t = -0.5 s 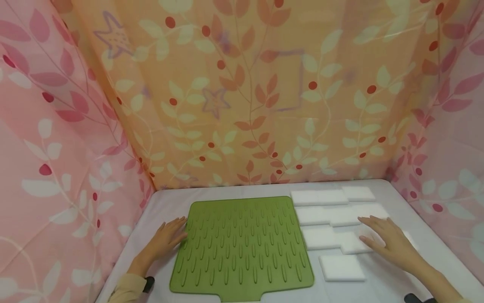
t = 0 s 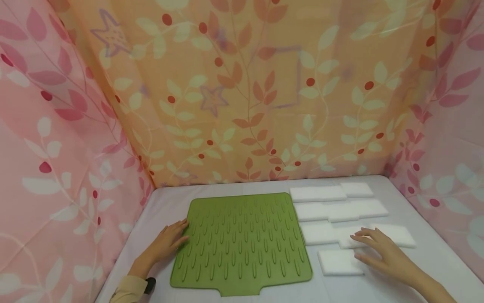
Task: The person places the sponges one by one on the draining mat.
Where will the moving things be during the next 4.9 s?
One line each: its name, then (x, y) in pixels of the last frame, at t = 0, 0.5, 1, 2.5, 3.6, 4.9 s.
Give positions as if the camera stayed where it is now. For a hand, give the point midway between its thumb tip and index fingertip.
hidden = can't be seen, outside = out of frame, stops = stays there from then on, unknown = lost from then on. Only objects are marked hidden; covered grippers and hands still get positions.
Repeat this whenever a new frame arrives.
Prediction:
white rectangular sponge: (340, 262) (340, 262) (340, 262) (318, 243) (299, 222) (282, 197)
right hand: (355, 249) (352, 261) (350, 263) (328, 245) (308, 224) (290, 198)

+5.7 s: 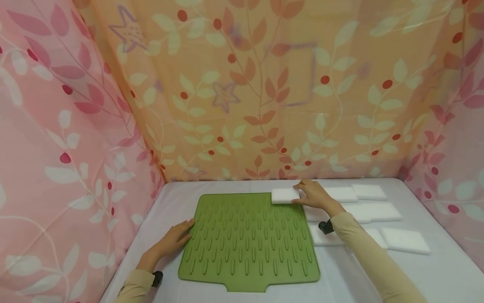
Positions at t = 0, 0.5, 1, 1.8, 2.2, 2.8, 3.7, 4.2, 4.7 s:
right hand: (293, 196) (293, 198) (293, 199) (308, 191) (323, 188) (347, 184) (369, 192) stops

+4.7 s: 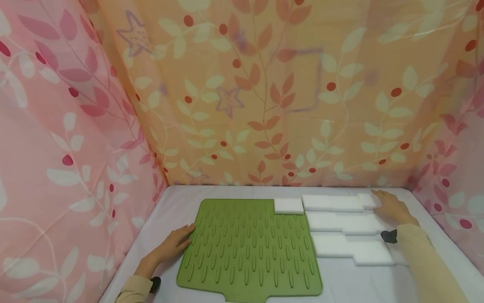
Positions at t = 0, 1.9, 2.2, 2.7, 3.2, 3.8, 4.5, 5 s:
white rectangular sponge: (371, 200) hidden (376, 193) (371, 193) (362, 194) (352, 194) (336, 199) (322, 203)

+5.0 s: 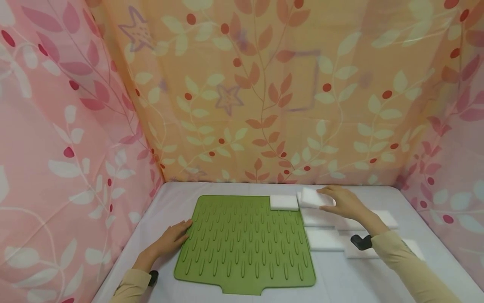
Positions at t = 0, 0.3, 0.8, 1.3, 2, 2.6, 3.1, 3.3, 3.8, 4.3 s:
white rectangular sponge: (317, 199) (309, 202) (295, 211) (288, 216) stops
right hand: (319, 201) (311, 205) (296, 213) (288, 219) (287, 220) (287, 219) (298, 216) (303, 214) (313, 212) (324, 213)

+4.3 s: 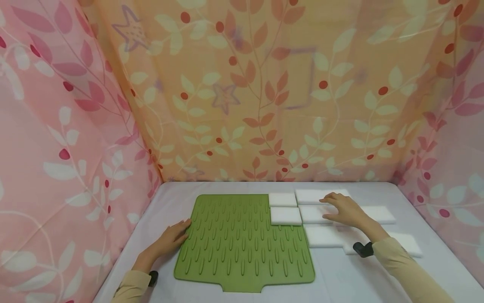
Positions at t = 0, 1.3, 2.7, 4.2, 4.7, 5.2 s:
white rectangular sponge: (378, 214) hidden (377, 215) (375, 211) (375, 207) (368, 203)
right hand: (322, 210) (354, 208) (374, 215) (375, 215) (375, 210) (370, 206)

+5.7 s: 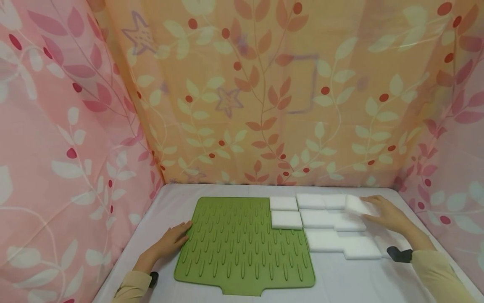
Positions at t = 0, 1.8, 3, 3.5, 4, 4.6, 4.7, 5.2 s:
white rectangular sponge: (361, 206) (327, 209) (300, 225) (293, 232) (290, 237) stops
right hand: (363, 209) (327, 211) (298, 228) (291, 235) (288, 240) stops

